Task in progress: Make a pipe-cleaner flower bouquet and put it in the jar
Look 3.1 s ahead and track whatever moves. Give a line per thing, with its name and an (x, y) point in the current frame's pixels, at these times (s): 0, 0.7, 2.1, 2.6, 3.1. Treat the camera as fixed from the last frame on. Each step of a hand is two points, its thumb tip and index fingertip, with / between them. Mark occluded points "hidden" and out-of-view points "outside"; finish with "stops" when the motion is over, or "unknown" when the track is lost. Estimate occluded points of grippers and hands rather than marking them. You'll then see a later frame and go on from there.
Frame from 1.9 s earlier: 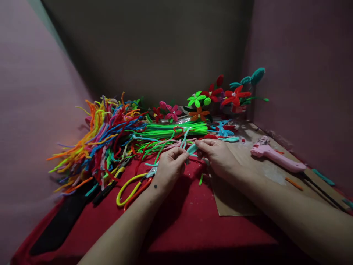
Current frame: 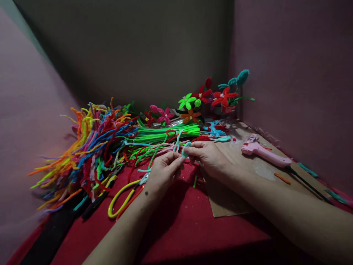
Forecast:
light teal pipe-cleaner petal: (186, 149) (187, 148) (180, 153) (185, 152) (185, 150)
left hand: (186, 158)/(184, 164) (181, 153)/(179, 156) (179, 152)/(179, 152) (186, 161)/(182, 167) (188, 160)/(183, 167)
right hand: (185, 149)/(189, 156) (182, 152)/(183, 159) (181, 159)/(187, 163) (181, 155)/(186, 159) (181, 154)/(186, 157)

